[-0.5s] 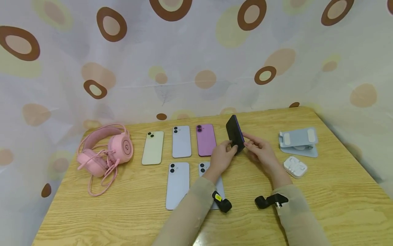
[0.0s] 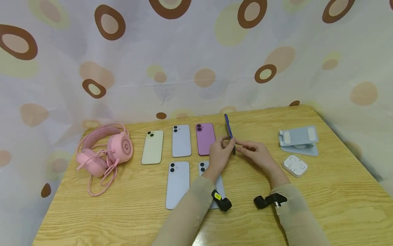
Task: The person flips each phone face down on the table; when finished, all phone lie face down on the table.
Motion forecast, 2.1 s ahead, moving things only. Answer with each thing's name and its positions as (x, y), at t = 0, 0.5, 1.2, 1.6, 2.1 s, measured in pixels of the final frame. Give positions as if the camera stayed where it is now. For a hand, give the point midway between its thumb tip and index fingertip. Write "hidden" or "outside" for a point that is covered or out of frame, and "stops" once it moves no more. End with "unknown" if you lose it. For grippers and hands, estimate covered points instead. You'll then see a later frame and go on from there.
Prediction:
left hand: (236, 137) (232, 141) (233, 147) (233, 143) (232, 143)

